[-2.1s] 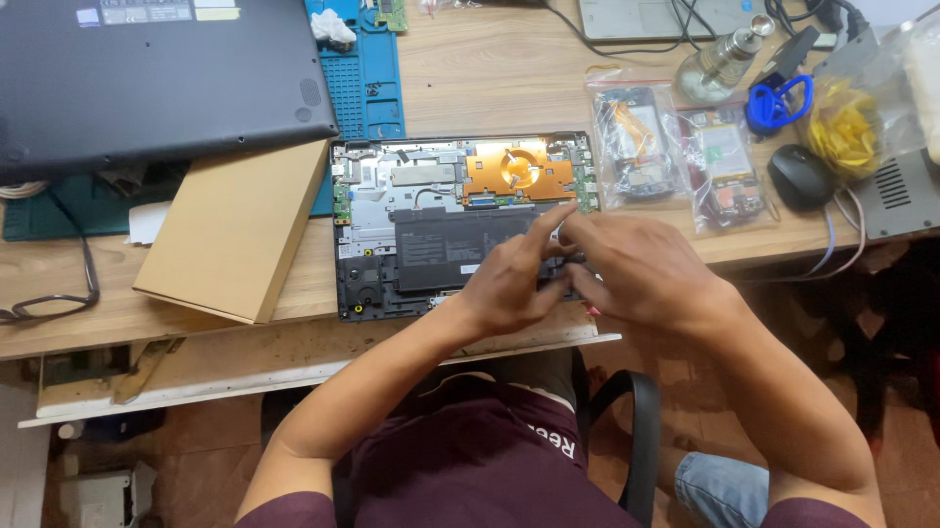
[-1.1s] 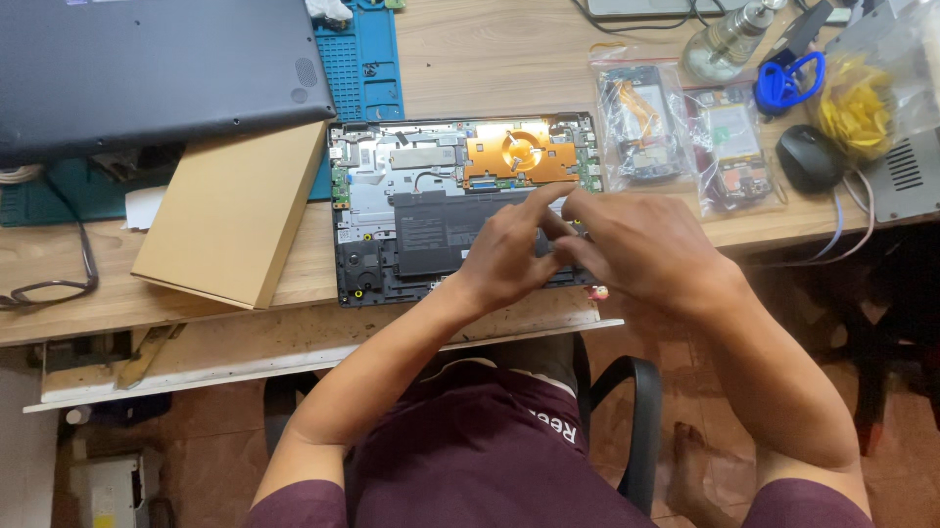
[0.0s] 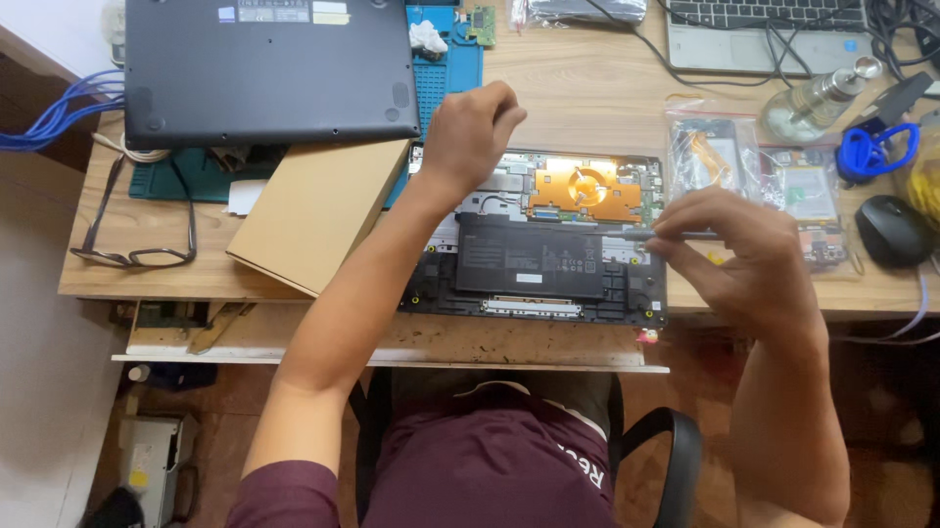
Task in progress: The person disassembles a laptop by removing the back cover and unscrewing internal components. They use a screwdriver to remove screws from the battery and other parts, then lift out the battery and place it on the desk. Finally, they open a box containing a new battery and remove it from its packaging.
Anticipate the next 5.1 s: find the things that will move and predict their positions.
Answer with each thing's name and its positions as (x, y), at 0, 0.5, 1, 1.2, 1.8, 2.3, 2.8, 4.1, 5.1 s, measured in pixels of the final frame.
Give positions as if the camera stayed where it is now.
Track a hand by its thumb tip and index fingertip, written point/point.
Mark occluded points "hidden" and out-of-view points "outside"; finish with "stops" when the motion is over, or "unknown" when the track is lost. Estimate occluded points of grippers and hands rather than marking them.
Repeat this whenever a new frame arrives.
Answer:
silver precision screwdriver with red cap: (654, 235) (661, 244) (569, 261) (506, 283) (457, 292) hidden hidden hidden hidden
left hand: (523, 122)/(513, 135) (489, 112)/(488, 119) (468, 224)/(481, 217) (439, 267)/(455, 265) (442, 338)/(455, 265) (420, 322)/(457, 263) (421, 322)/(458, 274) (421, 321)/(456, 269) (423, 320)/(454, 262)
right hand: (650, 252)/(665, 245) (666, 261)/(678, 251) (580, 279)/(583, 265) (518, 292)/(515, 287) (474, 293)/(472, 292) (471, 290)/(465, 292) (452, 280)/(438, 287) (442, 296)/(421, 266) (461, 285)/(444, 272)

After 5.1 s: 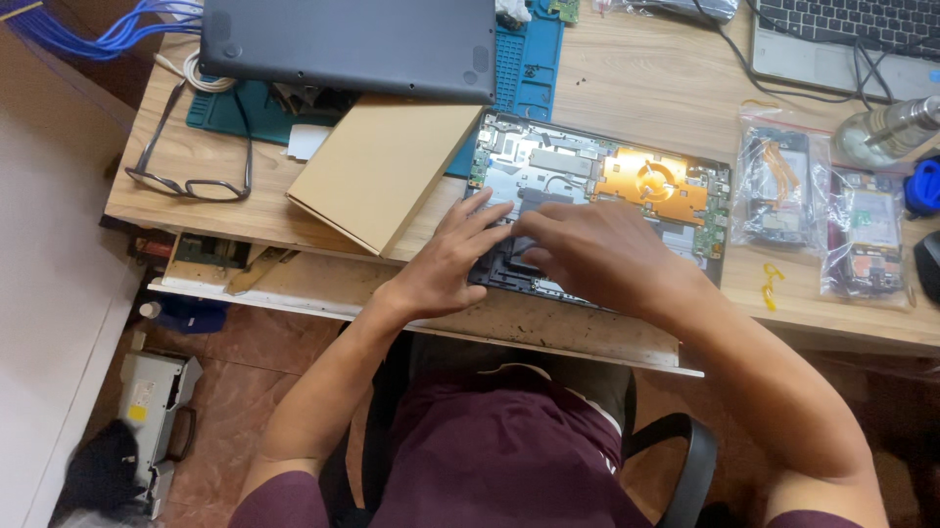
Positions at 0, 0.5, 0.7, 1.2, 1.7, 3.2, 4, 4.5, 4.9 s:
silver precision screwdriver with red cap: hidden (540, 221) (561, 193) (540, 181) (535, 180) (526, 176) stops
left hand: (476, 290)/(521, 234) (516, 244)/(514, 227) (508, 214)/(511, 211) (532, 250)/(525, 252) (517, 231)/(513, 234) (486, 189)/(494, 188) (493, 193)/(501, 191) stops
right hand: (539, 256)/(523, 241) (567, 233)/(559, 227) (583, 205)/(575, 200) (560, 190)/(560, 187) (550, 186)/(549, 182) (538, 172)/(530, 162) (535, 181)/(535, 181) (541, 179)/(521, 158) (540, 170)/(523, 147)

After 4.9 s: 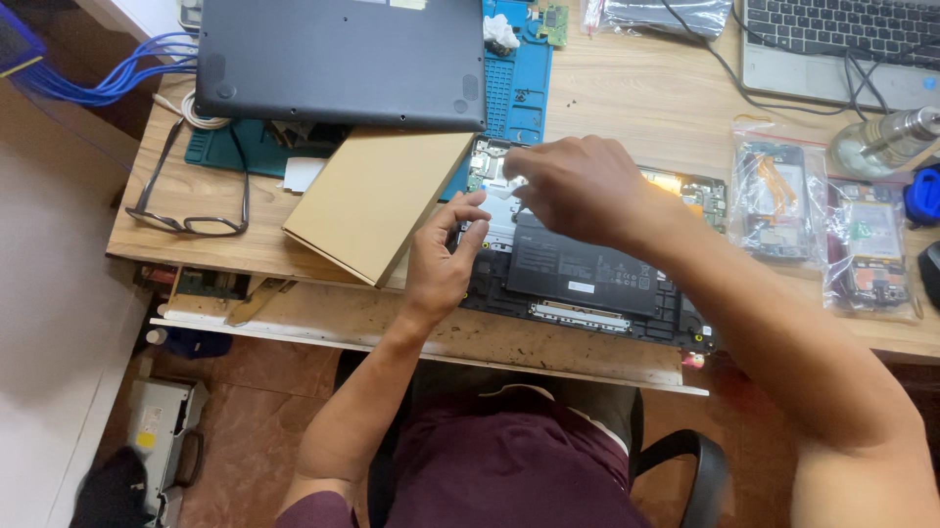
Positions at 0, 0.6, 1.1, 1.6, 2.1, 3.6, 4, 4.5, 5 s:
silver precision screwdriver with red cap: (521, 204) (547, 188) (628, 140) (710, 89) (669, 92) (699, 84) stops
left hand: (487, 229)/(493, 225) (494, 208)/(497, 196) (570, 156)/(576, 144) (564, 109)/(553, 118) (545, 110)/(547, 124) (524, 305)/(543, 231) (525, 302)/(542, 228) (529, 302)/(545, 224) (573, 215)/(574, 209)
right hand: (530, 201)/(512, 179) (554, 207)/(549, 197) (643, 150)/(645, 136) (723, 91)/(734, 94) (693, 110)/(694, 111) (657, 322)/(668, 260) (654, 321)/(665, 261) (653, 321)/(663, 263) (655, 316)/(664, 269)

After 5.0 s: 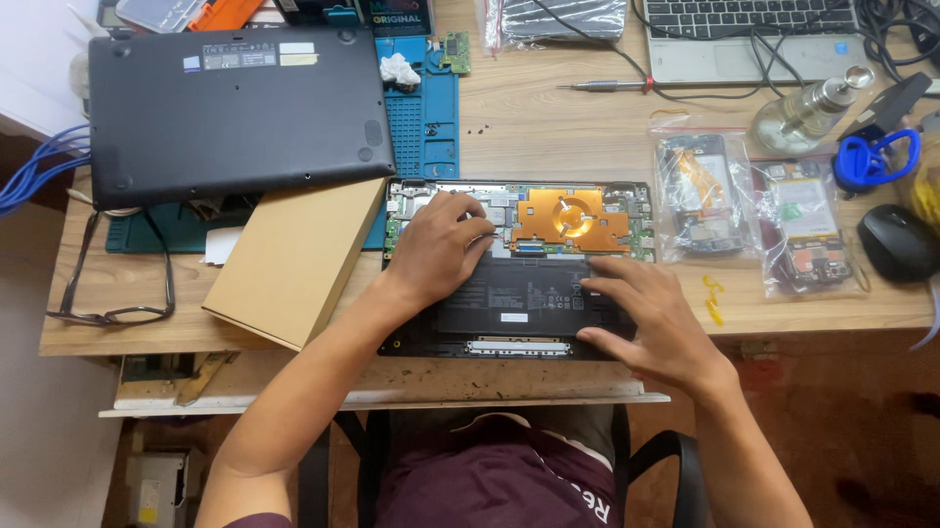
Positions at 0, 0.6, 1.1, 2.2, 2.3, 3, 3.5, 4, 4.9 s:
right hand: (582, 341)/(583, 292) (545, 257)/(538, 250) (528, 244)/(518, 243) (515, 234)/(502, 240) (515, 233)/(505, 237) (513, 230)/(499, 248) (518, 230)/(506, 237) (503, 233)/(506, 234) (504, 237)/(509, 236)

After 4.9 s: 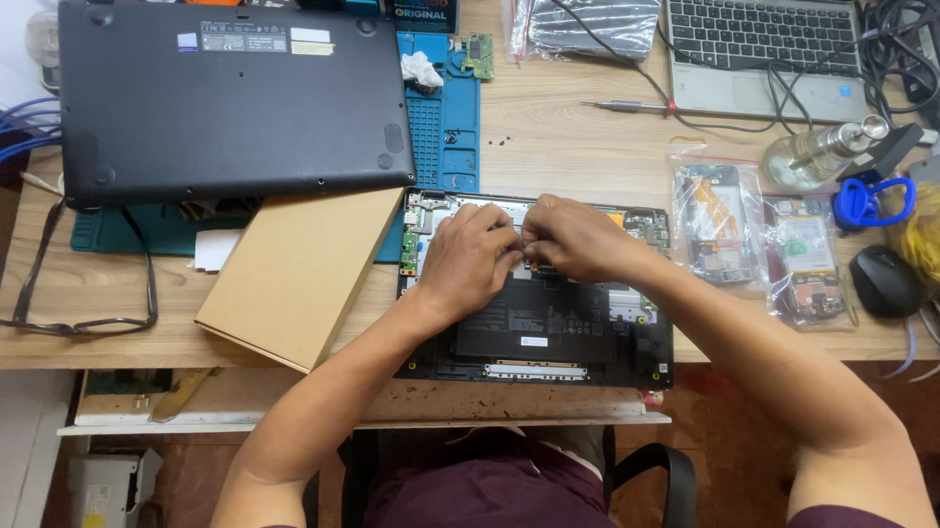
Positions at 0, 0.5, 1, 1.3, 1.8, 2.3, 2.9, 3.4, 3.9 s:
black laptop battery: (533, 318) (533, 318) (533, 318) (536, 318) (573, 254) (571, 171) (580, 157) (568, 156) (586, 160)
left hand: (518, 259)/(517, 260) (517, 258)/(516, 256) (520, 245)/(519, 250) (524, 247)/(520, 248) (527, 211)/(497, 176) (529, 162)/(520, 155) (479, 121)/(515, 107) (486, 148)/(514, 116) (500, 156)/(525, 124)
right hand: (531, 257)/(537, 256) (544, 234)/(537, 235) (602, 321)/(603, 285) (607, 326)/(605, 290) (659, 252)/(654, 233) (634, 161)/(634, 131) (638, 197)/(635, 168) (622, 210)/(615, 180) (637, 190)/(649, 178)

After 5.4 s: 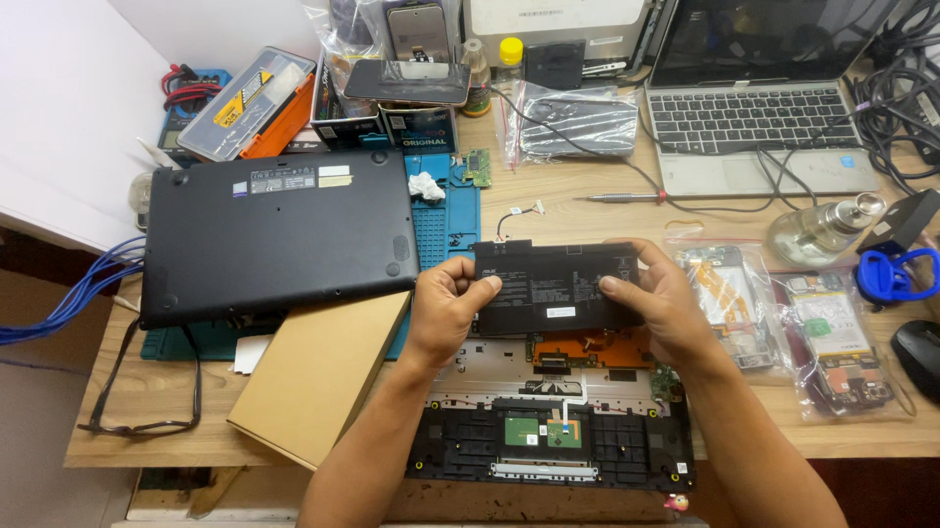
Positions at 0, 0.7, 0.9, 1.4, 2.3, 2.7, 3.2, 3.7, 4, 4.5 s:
black laptop battery: (558, 287) (557, 286) (557, 285) (633, 229) (591, 244) stops
left hand: (488, 289)/(487, 294) (491, 288)/(488, 291) (494, 289)/(493, 287) (460, 262)/(461, 241) (477, 270)/(478, 255) (477, 270)/(479, 254) (620, 422)/(606, 349) (628, 416)/(601, 336) (636, 415)/(602, 336) (622, 414)/(601, 344)
right hand: (600, 288)/(603, 251) (603, 290)/(606, 251) (604, 289)/(611, 250) (685, 240)/(701, 218) (626, 251)/(668, 215) (671, 231)/(688, 215) (688, 236)/(688, 232) (690, 244)/(691, 241) stops

